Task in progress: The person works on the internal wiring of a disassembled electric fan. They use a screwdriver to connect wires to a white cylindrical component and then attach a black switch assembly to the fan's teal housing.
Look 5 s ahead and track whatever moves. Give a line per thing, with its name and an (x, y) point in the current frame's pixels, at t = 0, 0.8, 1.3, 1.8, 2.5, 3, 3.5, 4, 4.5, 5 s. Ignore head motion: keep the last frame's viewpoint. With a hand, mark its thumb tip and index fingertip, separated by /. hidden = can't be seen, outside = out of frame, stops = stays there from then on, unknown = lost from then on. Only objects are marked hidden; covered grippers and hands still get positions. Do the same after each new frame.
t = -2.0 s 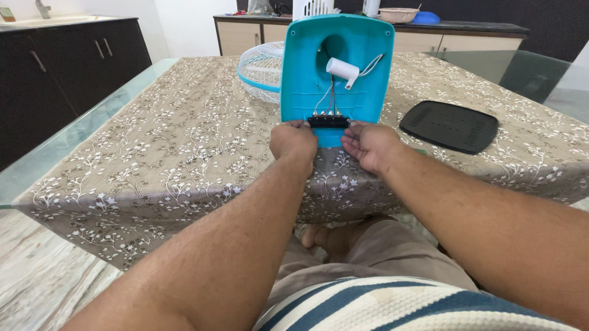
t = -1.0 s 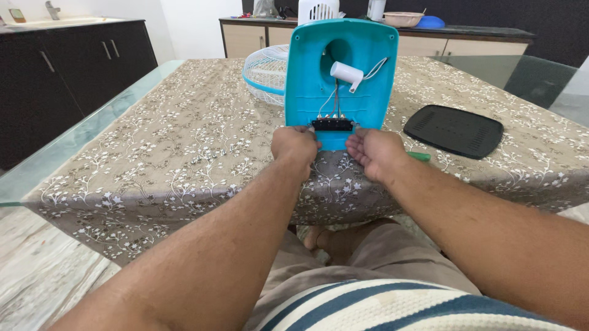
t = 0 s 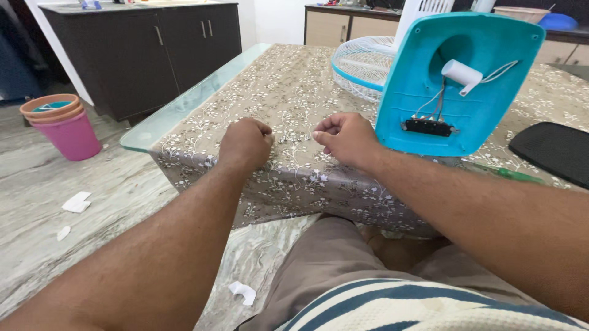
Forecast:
small metal screw: hidden hidden hidden hidden (274, 145) (302, 141) (307, 134) (311, 131) (309, 134) (303, 136)
left hand: (272, 138)/(270, 134) (268, 143)/(263, 138) (267, 143)/(262, 134) (276, 143)/(275, 140) (272, 150)/(269, 147) (268, 144)/(258, 143) (283, 145)/(276, 146) (269, 139)/(266, 136) (273, 144)/(270, 144) (283, 136)/(282, 130)
right hand: (316, 136)/(318, 136) (310, 140)/(308, 129) (308, 139)/(310, 131) (302, 141)/(306, 136) (280, 144)/(275, 151) (304, 145)/(305, 147) (311, 137)/(311, 140) (316, 134)/(315, 136) (313, 135)/(310, 139) (310, 136)/(305, 142)

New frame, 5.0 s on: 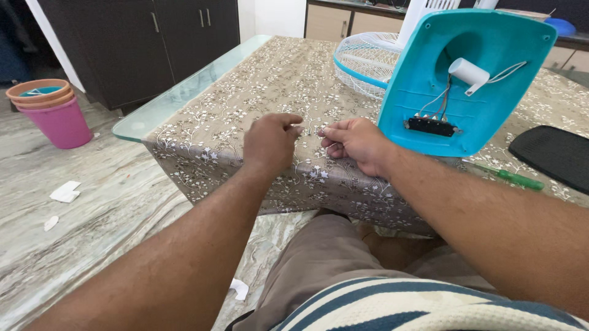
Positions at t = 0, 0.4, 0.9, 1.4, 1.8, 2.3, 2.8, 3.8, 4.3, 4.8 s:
small metal screw: (319, 131) (321, 130) (321, 131) hidden hidden hidden hidden (429, 135) (462, 132) (457, 132)
left hand: (299, 131)/(299, 124) (319, 131)/(316, 131) (280, 137)/(278, 136) (265, 134)/(270, 126) (265, 133)/(271, 126) (274, 133)/(275, 128) (280, 132)/(277, 135) (402, 135)/(408, 132) (413, 138)/(408, 138) (416, 146)/(411, 145)
right hand: (327, 132)/(321, 138) (322, 132)/(319, 139) (324, 134)/(324, 137) (311, 142)/(310, 136) (301, 142)/(298, 133) (302, 136)/(302, 134) (325, 129)/(324, 129) (439, 134)/(427, 132) (471, 136)/(461, 134) (461, 137)/(462, 132)

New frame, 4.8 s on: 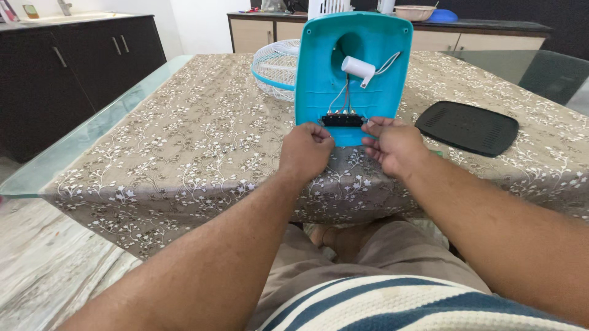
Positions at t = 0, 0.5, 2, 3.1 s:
left hand: (329, 141)/(325, 141) (328, 140)/(323, 139) (329, 141)/(324, 141) (364, 127)/(366, 126)

